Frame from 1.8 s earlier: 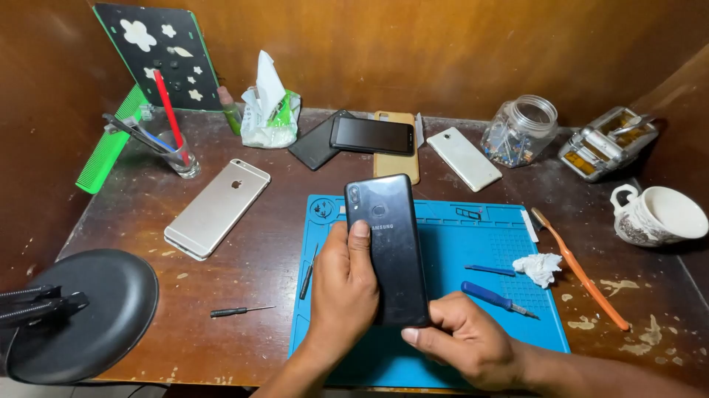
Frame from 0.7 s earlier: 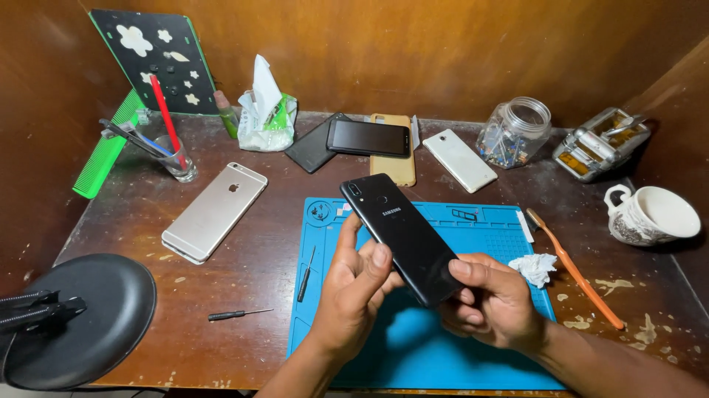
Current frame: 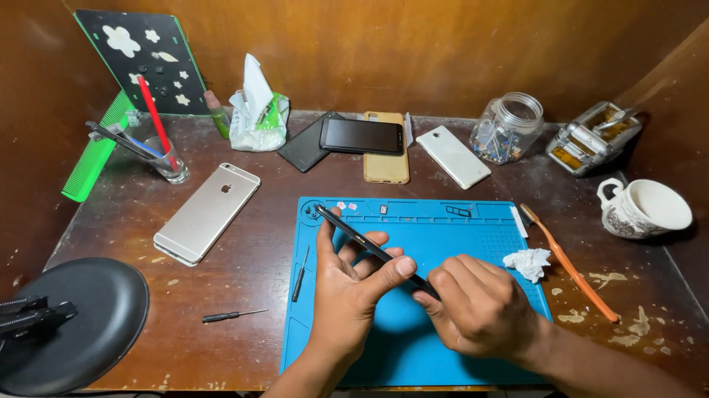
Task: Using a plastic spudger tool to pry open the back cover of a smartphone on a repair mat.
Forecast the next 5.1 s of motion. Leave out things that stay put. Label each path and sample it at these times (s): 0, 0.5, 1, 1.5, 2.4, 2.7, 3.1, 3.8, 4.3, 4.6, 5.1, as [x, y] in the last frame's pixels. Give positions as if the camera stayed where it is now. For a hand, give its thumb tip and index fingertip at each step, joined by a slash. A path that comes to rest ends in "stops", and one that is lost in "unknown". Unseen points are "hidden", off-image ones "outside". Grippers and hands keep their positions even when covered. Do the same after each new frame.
black Samsung smartphone: [379, 253] [375, 251] [396, 272] [427, 286] [414, 268] [392, 254] [413, 270] [416, 284] [420, 281] [412, 280] [418, 269]
left hand: [406, 263]/[343, 208] [355, 239]/[341, 219] [388, 261]/[377, 239] [424, 282]/[420, 259] [416, 289]/[412, 265] [377, 270]/[380, 247] [410, 289]/[397, 259] [406, 286]/[407, 273] [407, 292]/[398, 254] [403, 286]/[407, 272] [406, 280]/[411, 261]
right hand: [417, 297]/[439, 291] [413, 297]/[425, 292] [430, 312]/[433, 276] [467, 289]/[455, 287] [466, 244]/[448, 235] [482, 192]/[477, 183] [446, 268]/[438, 252] [434, 285]/[426, 267] [446, 279]/[443, 262] [428, 283]/[424, 264] [432, 274]/[425, 238]

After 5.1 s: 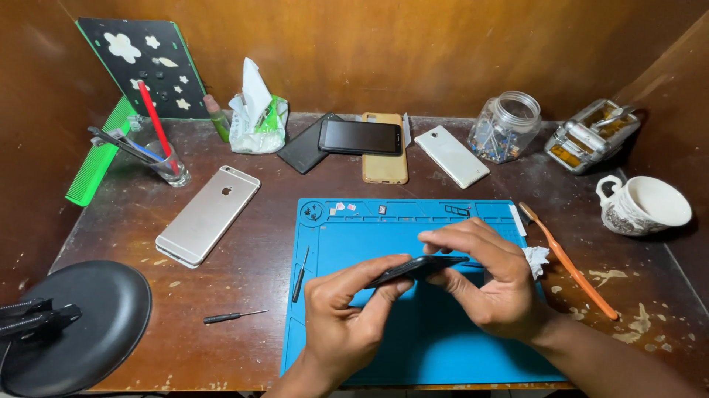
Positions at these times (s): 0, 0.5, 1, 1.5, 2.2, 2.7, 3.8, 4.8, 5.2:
black Samsung smartphone: [415, 269] [432, 249] [418, 220] [359, 245] [387, 278] [380, 272] [415, 275] [418, 279] [415, 282]
small black SIM tray: [456, 211] [456, 211] [456, 211] [456, 211] [456, 199] [442, 227] [441, 251] [430, 261] [420, 258]
left hand: [404, 280]/[408, 261] [401, 277]/[409, 241] [400, 255]/[377, 201] [339, 225]/[333, 202] [383, 249]/[372, 191] [405, 273]/[391, 209] [427, 289]/[422, 232] [431, 298]/[417, 234] [432, 298]/[421, 239]
right hand: [429, 273]/[423, 237] [471, 246]/[466, 228] [440, 246]/[442, 255] [462, 212]/[462, 202] [464, 200]/[460, 197] [469, 221]/[452, 221] [450, 260]/[459, 239] [438, 284]/[442, 260] [456, 287]/[434, 265]

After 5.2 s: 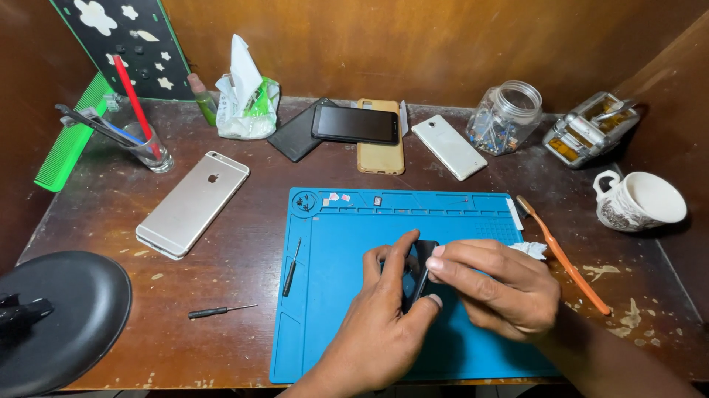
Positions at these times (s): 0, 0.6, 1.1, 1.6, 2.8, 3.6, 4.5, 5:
black Samsung smartphone: [414, 279] [382, 287] [401, 276] [422, 285] [423, 287] [415, 285] [411, 318] [382, 291]
small black SIM tray: [426, 256] [413, 251] [447, 234] [442, 264] hidden hidden hidden hidden
left hand: [433, 296]/[420, 233] [384, 272]/[393, 209] [416, 292]/[405, 225] [436, 305]/[432, 238] [432, 307]/[438, 241] [425, 305]/[446, 242] [421, 267]/[452, 251] [333, 224]/[400, 217]
right hand: [459, 285]/[437, 263] [422, 255]/[414, 233] [458, 224]/[448, 218] [470, 270]/[455, 265] [462, 285]/[443, 280] [430, 278]/[424, 266] [511, 192]/[497, 239] [536, 255]/[519, 250]

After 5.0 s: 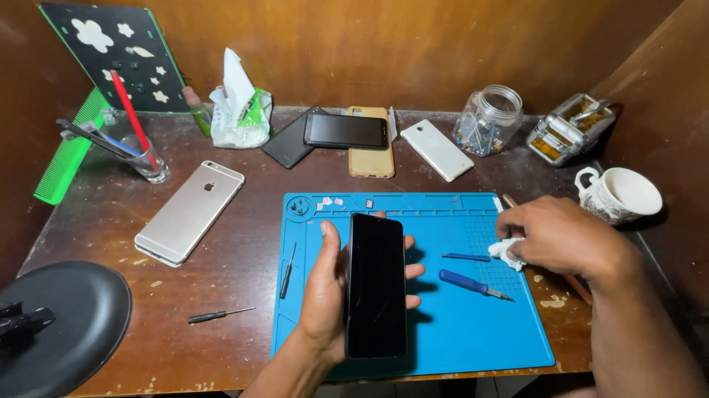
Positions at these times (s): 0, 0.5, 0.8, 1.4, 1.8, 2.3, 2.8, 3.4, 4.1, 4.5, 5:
black Samsung smartphone: [376, 286] [387, 291] [409, 327] [366, 286] [347, 264] [345, 261] [381, 182] [351, 136] stops
crumpled white tissue: [507, 252] [370, 335] [394, 244] [379, 261] [368, 320] [405, 301] [434, 225] hidden hidden [493, 182] [510, 212]
left hand: [326, 224]/[391, 216] [333, 233]/[386, 218] [366, 243]/[438, 262] [350, 239]/[378, 231] [313, 230]/[342, 223] [303, 218]/[325, 246] [314, 224]/[302, 200] [443, 294]/[436, 299] [443, 301]/[435, 302] [451, 313]/[441, 309] [450, 326]/[436, 317]
right hand: [523, 249]/[507, 245] [396, 348]/[375, 332] [412, 252]/[404, 247] [401, 271]/[390, 276] [376, 337]/[372, 325] [398, 284]/[384, 284] [410, 188]/[411, 204] [377, 126]/[399, 144] [426, 139]/[442, 146] [479, 188]/[494, 190] [493, 208]/[488, 204]

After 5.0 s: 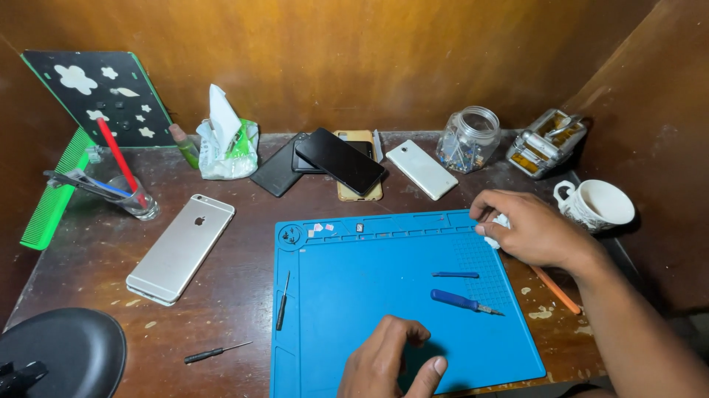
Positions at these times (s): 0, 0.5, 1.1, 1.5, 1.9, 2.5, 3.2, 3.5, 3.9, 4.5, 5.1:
black Samsung smartphone: [340, 161] [340, 161] [340, 161] [337, 161] [340, 169] [367, 164] [397, 149] [431, 160] [414, 168] [408, 166] [420, 169]
dark smartphone with rounded corners: [306, 160] [306, 160] [306, 160] [306, 160] [316, 169] [352, 191] [307, 181] [318, 183] [348, 204] [326, 237] [399, 228]
crumpled white tissue: [495, 230] [492, 230] [476, 243] stops
left hand: [445, 350]/[431, 339] [432, 359]/[423, 349] [394, 260]/[377, 257] [387, 267]/[363, 277] [355, 237]/[349, 241] [345, 232]/[336, 232] [321, 202]/[312, 185] [331, 203]/[325, 186] [353, 225]/[352, 211] [307, 200]/[377, 211] [286, 202]/[390, 212]
right hand: [479, 226]/[474, 222] [466, 221]/[461, 215] [424, 184]/[418, 185] [354, 172]/[349, 129] [353, 190]/[366, 168] [382, 164]/[385, 163] [417, 158]/[417, 151] [449, 157]/[451, 156] [432, 169]/[441, 163] [427, 167]/[436, 158] [438, 222]/[445, 211]

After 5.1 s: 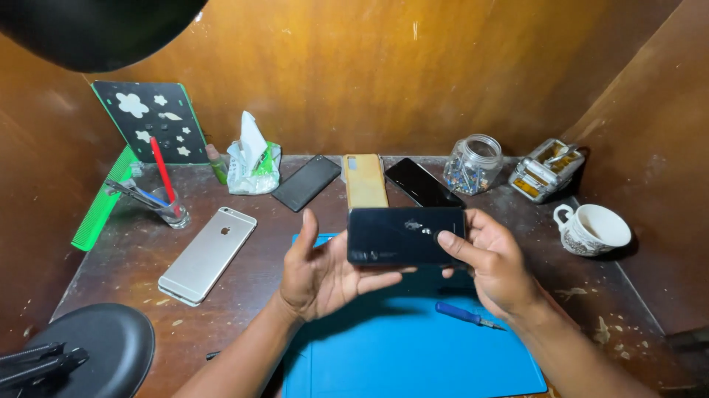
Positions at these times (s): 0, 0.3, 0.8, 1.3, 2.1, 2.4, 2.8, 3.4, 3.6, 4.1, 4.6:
dark smartphone with rounded corners: [407, 237] [402, 251] [362, 262] [369, 265] [372, 268] [378, 278] [387, 286] [391, 297] [390, 297] [392, 302] [384, 302]
crumpled white tissue: [478, 257] [478, 257] [478, 257] [483, 249] [486, 240] stops
thin blue plastic spudger: [459, 288] [459, 288] [459, 288] [459, 288] [474, 287] [479, 286] [460, 268] [450, 259] [441, 257] [452, 267] [443, 268]
blue-handled craft knife: [466, 316] [466, 316] [466, 316] [466, 316] [466, 316] [467, 281] [470, 282] hidden hidden hidden hidden
left hand: [308, 211]/[399, 224] [394, 279]/[399, 253] [368, 262]/[360, 236] [380, 262]/[365, 239] [389, 267]/[374, 233] [395, 273]/[384, 232] [404, 282]/[394, 244] [408, 281]/[399, 254] [407, 281]/[397, 253] [413, 287]/[404, 260] [410, 284]/[397, 258]
right hand: [442, 235]/[448, 225] [424, 272]/[426, 255] [478, 255]/[467, 249] [488, 261]/[476, 236] [446, 335]/[463, 313] [465, 293]/[480, 289] [469, 261]/[452, 270] [432, 258]/[425, 256] [435, 250]/[423, 259] [425, 256]/[423, 271] [416, 260]/[412, 273]

